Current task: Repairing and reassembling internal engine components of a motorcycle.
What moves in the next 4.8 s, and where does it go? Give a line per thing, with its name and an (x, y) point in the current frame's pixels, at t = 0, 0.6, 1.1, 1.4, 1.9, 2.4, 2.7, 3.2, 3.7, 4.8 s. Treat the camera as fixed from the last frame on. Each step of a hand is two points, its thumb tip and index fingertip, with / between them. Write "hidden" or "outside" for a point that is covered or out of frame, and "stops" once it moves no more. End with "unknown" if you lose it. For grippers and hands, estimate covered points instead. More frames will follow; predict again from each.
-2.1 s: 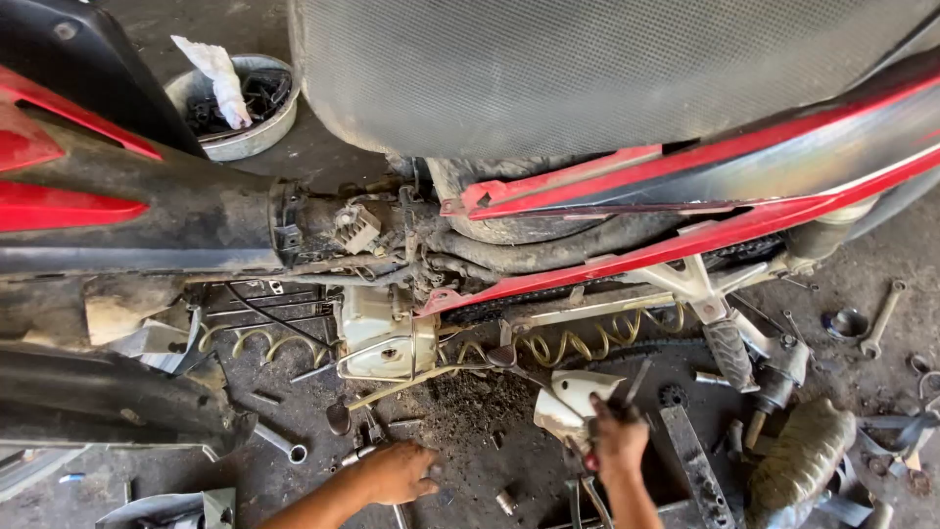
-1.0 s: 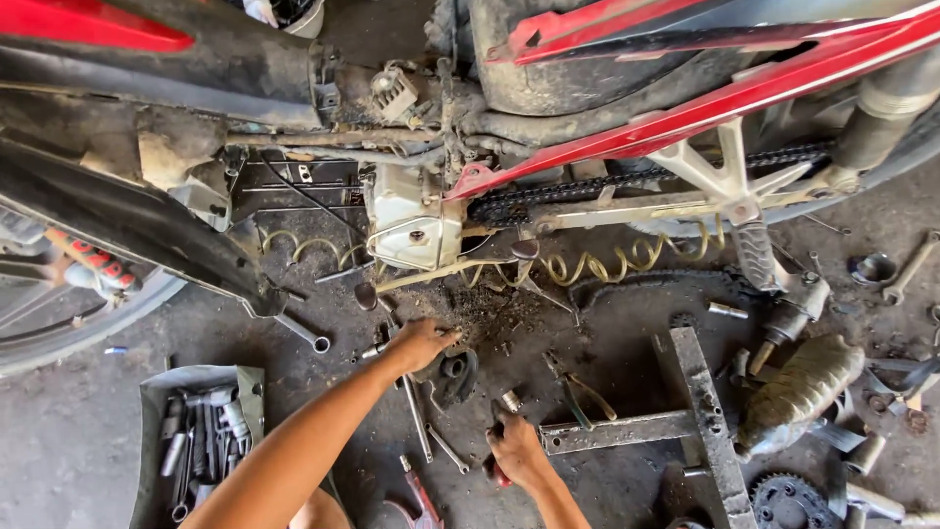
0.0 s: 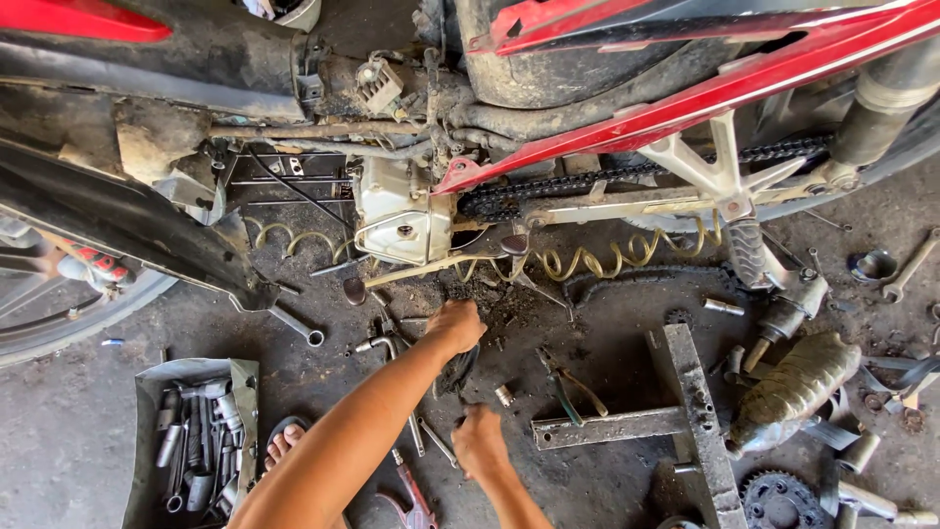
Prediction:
grimy metal sprocket cover: (457, 363) (462, 367) (460, 359) (460, 356) (453, 347) (462, 347) (467, 345) (472, 346) (471, 349) (460, 335)
red-handled screwdriver: (467, 419) (478, 406) (504, 383) (497, 389) (491, 412) (505, 412) (502, 405) (483, 392) (492, 382) (495, 355)
left hand: (478, 329)/(465, 335) (468, 323)/(454, 329) (482, 331)/(465, 324) (458, 311)/(446, 320) (449, 307)/(443, 308) (445, 305)/(442, 312) (455, 307)/(444, 313) (458, 308)/(455, 318) (459, 305)/(459, 310) (472, 309)/(462, 307)
right hand: (458, 423)/(455, 430) (472, 403)/(465, 402) (500, 391)/(493, 379) (488, 389)/(489, 368) (489, 419)/(503, 432) (514, 420)/(527, 423) (501, 402)/(495, 396) (482, 401)/(475, 408) (491, 366)/(484, 370) (493, 363)/(492, 358)

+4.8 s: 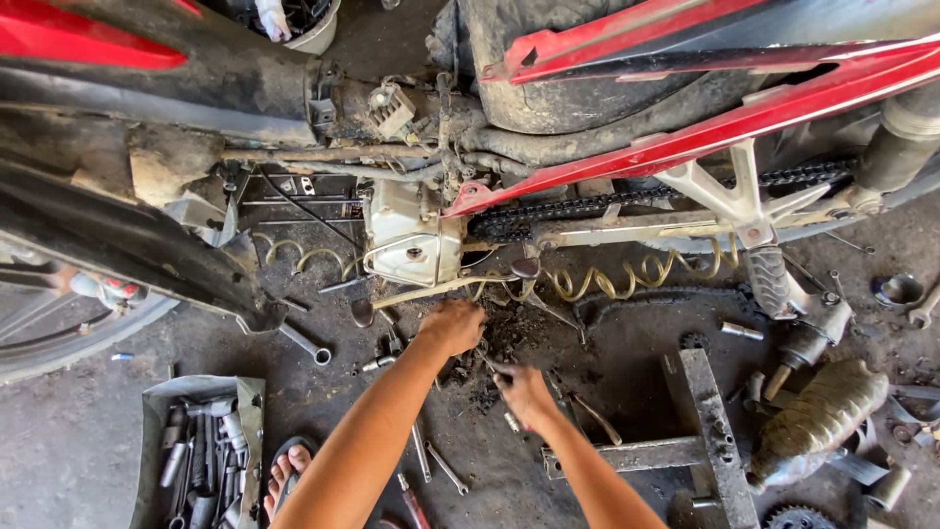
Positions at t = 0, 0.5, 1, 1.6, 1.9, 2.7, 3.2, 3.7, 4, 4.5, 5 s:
grimy metal sprocket cover: (464, 357) (466, 372) (471, 370) (483, 364) (483, 365) (487, 367) (479, 371) (475, 376) (472, 374) stops
red-handled screwdriver: (501, 378) (501, 391) (494, 423) (494, 424) (479, 426) (476, 412) (471, 451) (472, 452) (470, 449) (466, 445) (474, 442)
left hand: (476, 330)/(466, 328) (477, 349)/(465, 350) (471, 342)/(460, 348) (472, 341)/(473, 334) (474, 334)/(474, 334) (476, 335)/(473, 341) (469, 339)/(470, 345) (470, 349)/(469, 355) (456, 346)/(458, 364) (456, 348)/(449, 338) (454, 353)/(451, 338)
right hand: (499, 386)/(497, 380) (498, 405)/(491, 389) (494, 426)/(493, 419) (485, 420)/(473, 409) (478, 413)/(468, 419) (478, 409)/(467, 414) (476, 439)/(464, 436) (478, 436)/(470, 433) (476, 438)/(466, 430) (468, 433)/(467, 435) (473, 426)/(462, 432)

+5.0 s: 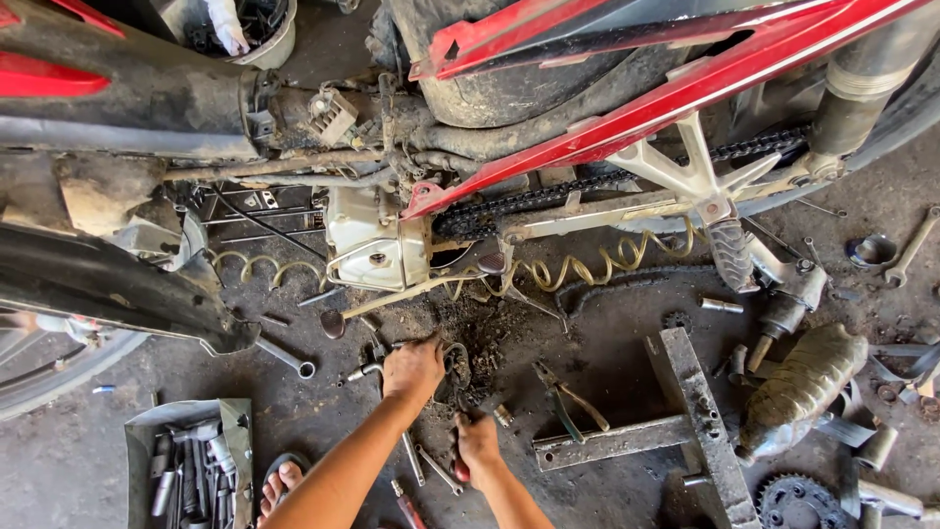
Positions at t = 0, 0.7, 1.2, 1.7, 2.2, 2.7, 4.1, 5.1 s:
red-handled screwdriver: (458, 432) (450, 431) (437, 441) (447, 437) (457, 449) (468, 452) (457, 437) (468, 441)
left hand: (436, 345)/(433, 331) (434, 347)/(430, 333) (435, 345)/(428, 334) (432, 352)/(423, 343) (442, 351)/(422, 331) (442, 353)/(422, 345) (442, 353)/(423, 338) (438, 348)/(421, 352)
right hand: (457, 417)/(447, 424) (446, 413)/(438, 422) (434, 420)/(424, 425) (446, 418)/(438, 423) (451, 429)/(446, 428) (463, 429)/(456, 439) (454, 413)/(449, 415) (462, 424)/(453, 424)

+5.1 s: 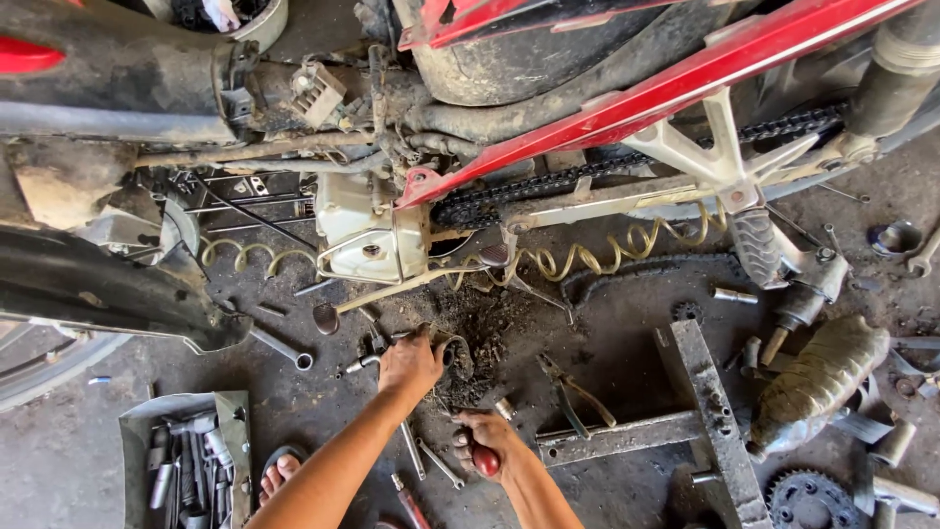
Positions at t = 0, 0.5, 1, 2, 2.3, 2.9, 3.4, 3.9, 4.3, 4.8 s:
grimy metal sprocket cover: (448, 360) (449, 360) (441, 337) (435, 332) (435, 342) (438, 347) (437, 348) (432, 348) (428, 341) (428, 340)
red-handled screwdriver: (470, 435) (470, 399) (517, 408) (520, 404) (512, 406) (482, 385) (469, 373) (476, 358) (473, 369) (472, 361)
left hand: (439, 340)/(421, 344) (440, 342)/(421, 343) (434, 350)/(422, 330) (417, 359)/(402, 348) (417, 348)/(414, 312) (449, 330)/(440, 325) (445, 327)/(440, 323) (440, 332)/(437, 318) (438, 338)/(434, 321) (423, 340)/(417, 323)
right hand: (464, 418)/(454, 417) (472, 393)/(473, 390) (507, 404)/(505, 406) (542, 376)/(527, 379) (502, 401)/(507, 393) (478, 397)/(486, 388) (471, 382)/(464, 372) (477, 379)/(475, 374) (483, 364)/(464, 373) (475, 377)/(469, 375)

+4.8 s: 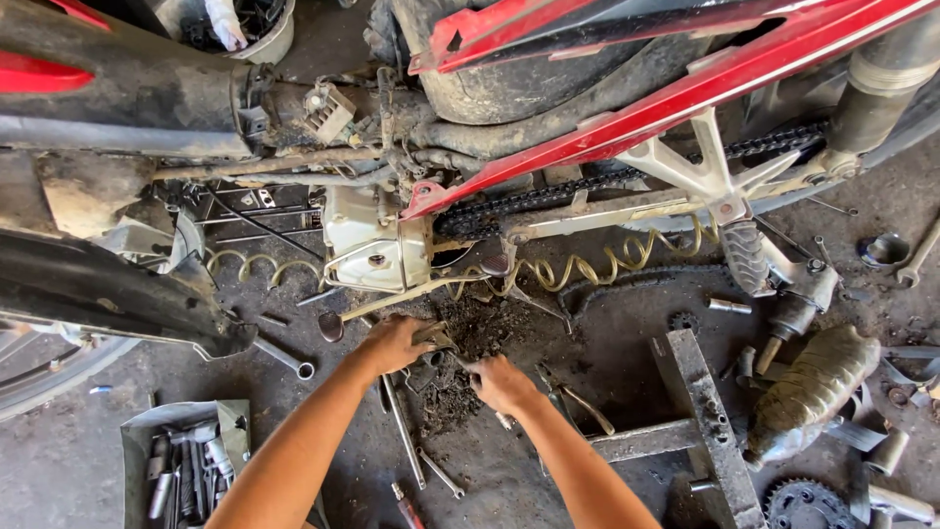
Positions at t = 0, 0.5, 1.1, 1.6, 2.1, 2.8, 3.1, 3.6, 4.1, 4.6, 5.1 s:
grimy metal sprocket cover: (430, 353) (427, 360) (435, 359) (439, 368) (442, 368) (445, 359) stops
red-handled screwdriver: (474, 373) (468, 358) (465, 413) (453, 399) (477, 383) (460, 386) (478, 380) (472, 383) (477, 382) (467, 385) (462, 377)
left hand: (426, 353)/(420, 336) (420, 351)/(416, 333) (425, 345)/(417, 326) (432, 338)/(424, 336) (444, 341)/(438, 327) (449, 340)/(444, 327) stops
right hand: (477, 389)/(471, 387) (477, 372)/(474, 367) (460, 422)/(460, 401) (451, 398)/(450, 380) (469, 393)/(467, 384) (457, 395)/(454, 387) (472, 381)/(467, 378) (466, 381)/(461, 368) (470, 392)/(462, 372) (460, 399)/(453, 375) (463, 389)/(453, 381)

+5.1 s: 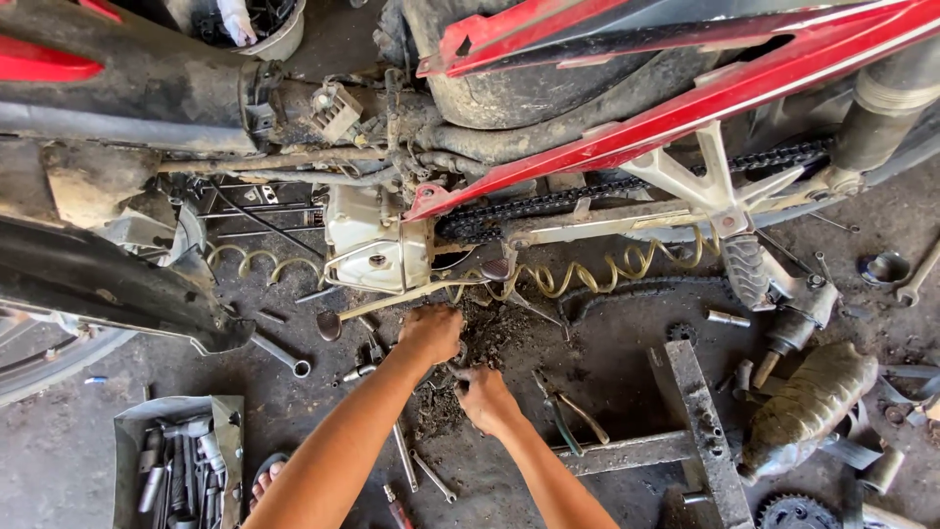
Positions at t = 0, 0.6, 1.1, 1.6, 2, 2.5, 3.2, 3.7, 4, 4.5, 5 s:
red-handled screwdriver: (463, 381) (479, 383) (471, 378) (468, 382) (464, 388) (458, 406) (456, 400) (453, 376) (468, 382) (448, 372) (459, 381)
left hand: (452, 340)/(448, 332) (452, 342)/(448, 328) (449, 341)/(447, 329) (446, 343)/(443, 330) (445, 341)/(437, 329) (441, 338)/(425, 328) (435, 329)/(414, 311) (447, 320)/(423, 309) (452, 314)/(421, 330) stops
right hand: (463, 393)/(454, 384) (473, 393)/(470, 383) (470, 398)/(469, 401) (470, 390)/(468, 390) (464, 398)/(460, 394) (454, 406)/(451, 398) (455, 410)/(454, 395) (456, 384)/(452, 376) (470, 383)/(468, 376) (441, 368)/(438, 356) (459, 386)/(458, 375)

